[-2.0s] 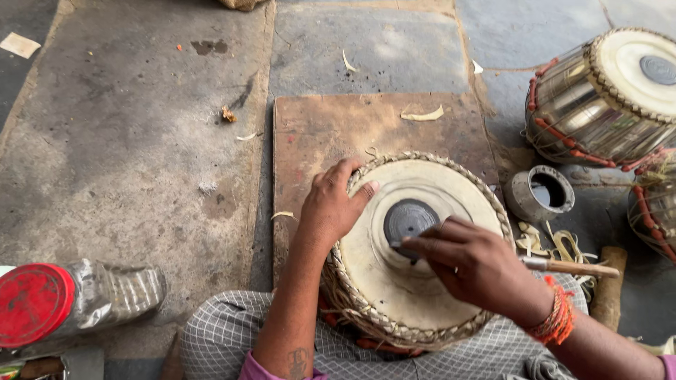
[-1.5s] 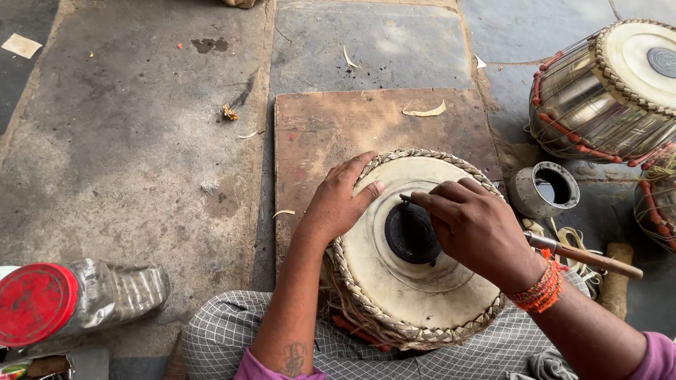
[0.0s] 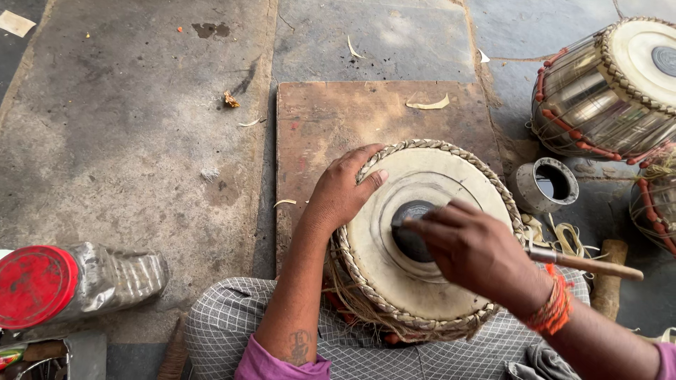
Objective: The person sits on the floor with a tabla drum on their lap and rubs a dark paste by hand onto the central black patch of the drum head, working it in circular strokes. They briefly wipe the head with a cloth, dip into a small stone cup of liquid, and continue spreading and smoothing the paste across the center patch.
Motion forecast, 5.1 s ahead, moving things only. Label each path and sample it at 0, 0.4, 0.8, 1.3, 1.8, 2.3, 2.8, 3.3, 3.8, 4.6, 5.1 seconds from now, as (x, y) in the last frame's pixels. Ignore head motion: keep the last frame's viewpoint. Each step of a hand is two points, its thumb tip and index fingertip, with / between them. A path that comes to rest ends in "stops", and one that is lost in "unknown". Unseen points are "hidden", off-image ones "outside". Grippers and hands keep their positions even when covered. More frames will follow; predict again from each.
long metal scraper with wooden handle: (523, 251) (528, 241) (525, 229) (539, 252) (529, 265) (523, 267) (543, 257) (541, 254) (557, 265) (550, 252) (557, 261)
left hand: (385, 173)/(378, 147) (383, 173)/(375, 146) (382, 173)/(374, 147) (371, 179)/(351, 161) (389, 182)/(372, 145) (387, 180)/(373, 143) (394, 181)/(379, 138) (392, 182)/(375, 141) (376, 182)/(342, 154) (387, 183)/(373, 142) (379, 182)/(346, 145)
right hand: (421, 237)/(404, 219) (424, 232)/(404, 216) (421, 231)/(399, 210) (445, 228)/(429, 213) (427, 244)/(411, 219) (429, 263)/(408, 243) (445, 226)/(430, 208) (437, 227)/(422, 212) (460, 227)/(446, 213) (440, 220)/(428, 210) (457, 229)/(442, 214)

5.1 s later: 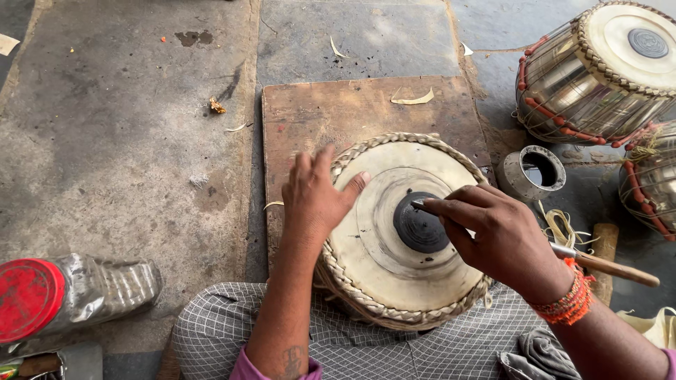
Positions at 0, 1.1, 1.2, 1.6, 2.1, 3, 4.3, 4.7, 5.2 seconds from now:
long metal scraper with wooden handle: (541, 246) (530, 243) (535, 239) (521, 218) (519, 228) (517, 234) (518, 231) (536, 230) (511, 232)
left hand: (365, 178)/(332, 143) (357, 167)/(333, 146) (348, 170)/(317, 151) (362, 165)/(353, 131) (360, 162)/(344, 135) (358, 169)/(346, 145) (353, 162)/(354, 141) (346, 164)/(328, 148) (353, 161)/(355, 142)
right hand: (443, 220)/(427, 206) (441, 226)/(424, 212) (447, 216)/(431, 202) (426, 193)/(415, 177) (416, 207)/(399, 191) (412, 214)/(399, 196) (412, 196)/(401, 182) (441, 194)/(431, 180) (410, 202)/(399, 186)

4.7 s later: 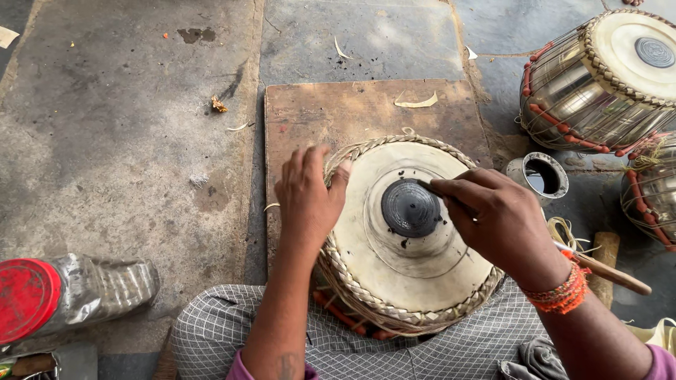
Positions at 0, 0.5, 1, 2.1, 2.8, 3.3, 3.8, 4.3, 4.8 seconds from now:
tabla drum with braided rim and black center patch: (411, 233) (412, 235) (409, 235) (405, 237) (402, 241) (399, 161) (397, 237) (404, 236) (404, 236)
long metal scraper with wooden handle: (539, 239) (513, 239) (516, 223) (514, 292) hidden hidden (565, 287) stops
left hand: (349, 167)/(331, 150) (356, 165)/(358, 145) (353, 165)/(353, 145) (427, 206)/(418, 213) (336, 270)/(305, 236) (336, 86)/(316, 49) (321, 279)/(292, 244) outside/(611, 362) (495, 375)/(503, 312)
right hand: (445, 201)/(435, 186) (413, 207)/(402, 191) (408, 200)/(395, 186) (463, 249)/(455, 229) (482, 177)/(478, 164) (445, 99)/(460, 61) (454, 262)/(463, 217) (521, 245)/(504, 216) (473, 197)/(477, 191)

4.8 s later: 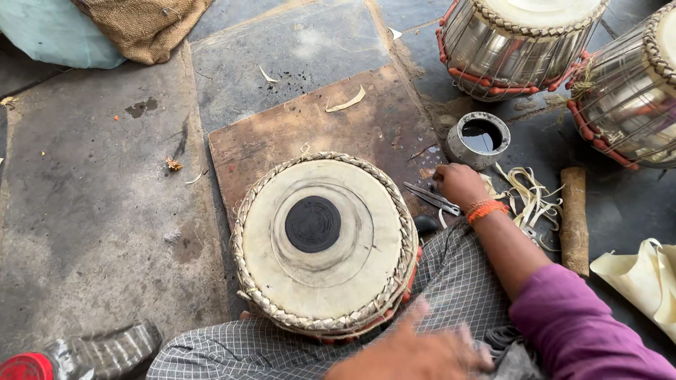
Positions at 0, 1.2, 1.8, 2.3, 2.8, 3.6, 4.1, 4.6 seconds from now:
tabla drum with braided rim and black center patch: (326, 244) (326, 244) (351, 246) (335, 249) (348, 243) (355, 241) (364, 240) (363, 238)
small dark hand tool: hidden (489, 131) (486, 130) (504, 107) (492, 119) (453, 127) (349, 187) (368, 197)
left hand: (440, 350)/(440, 288) (279, 203)/(264, 171) (269, 214)/(267, 190) (262, 213)/(266, 188) (273, 203)/(270, 179) (282, 190)/(260, 174) (301, 186)/(301, 169) (301, 184)/(299, 167)
right hand: (419, 177)/(424, 169) (477, 120)/(473, 116) (464, 130)/(472, 118) (488, 87)/(502, 93) (476, 109)/(482, 100) (450, 139)/(439, 118) (349, 196)/(341, 186) (364, 202)/(358, 192)

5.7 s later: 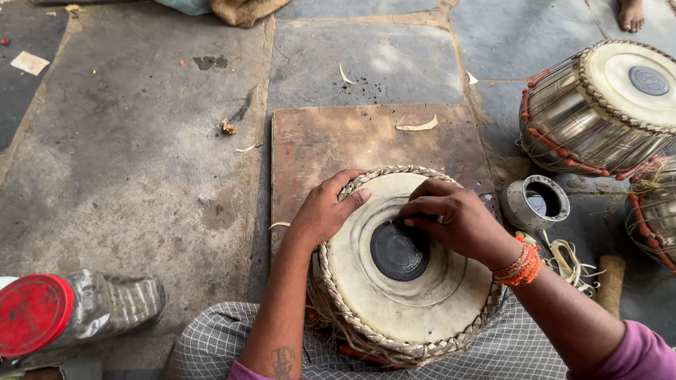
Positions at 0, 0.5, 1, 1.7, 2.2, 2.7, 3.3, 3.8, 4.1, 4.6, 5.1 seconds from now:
small dark hand tool: (414, 220) (437, 280) (429, 224) (449, 278) (426, 231) (446, 289) (438, 235) (458, 259) (447, 226) (458, 274) (450, 226)
left hand: (369, 192)/(361, 172) (367, 193)/(351, 173) (371, 195)/(362, 165) (369, 197)/(358, 169) (365, 196)/(356, 165) (366, 193)/(351, 169) (363, 195)/(353, 166) (357, 196)/(336, 173) (360, 196)/(348, 162) stops
right hand: (409, 226)/(401, 214) (430, 279)/(429, 266) (421, 230)/(416, 218) (440, 278)/(440, 265) (420, 238)/(414, 227) (436, 287)/(436, 276) (432, 242)/(426, 228) (445, 257)/(446, 248) (436, 230)/(434, 218) (445, 278)/(446, 267) (439, 228)/(437, 216)

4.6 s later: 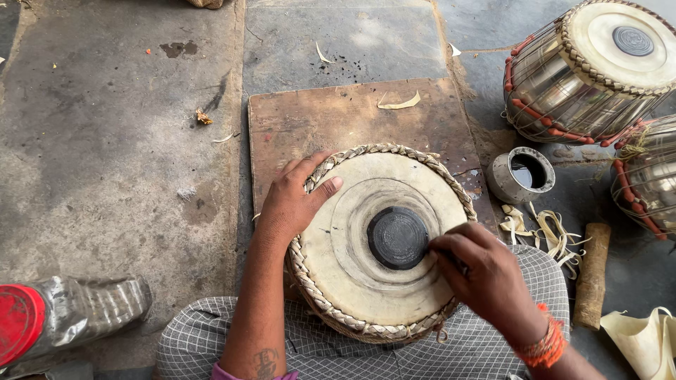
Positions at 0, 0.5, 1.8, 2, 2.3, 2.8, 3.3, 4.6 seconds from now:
tabla drum with braided rim and black center patch: (380, 243) (380, 241) (382, 243) (381, 246) (386, 245) (388, 246) (394, 245) (408, 232)
small dark hand tool: (444, 253) (433, 206) (437, 251) (441, 209) (430, 205) (437, 209) (430, 202) (452, 190)
left hand: (341, 180)/(329, 149) (337, 178)/(325, 146) (326, 175)/(320, 153) (323, 175)/(301, 152) (332, 176)/(333, 154) (327, 178)/(305, 159) (338, 174)/(336, 157) (349, 178)/(345, 153)
right hand: (430, 259)/(431, 247) (422, 209)/(420, 197) (429, 249)/(430, 237) (431, 211)/(432, 201) (424, 207)/(422, 195) (432, 213)/(431, 202) (424, 206)/(420, 194) (446, 194)/(439, 186)

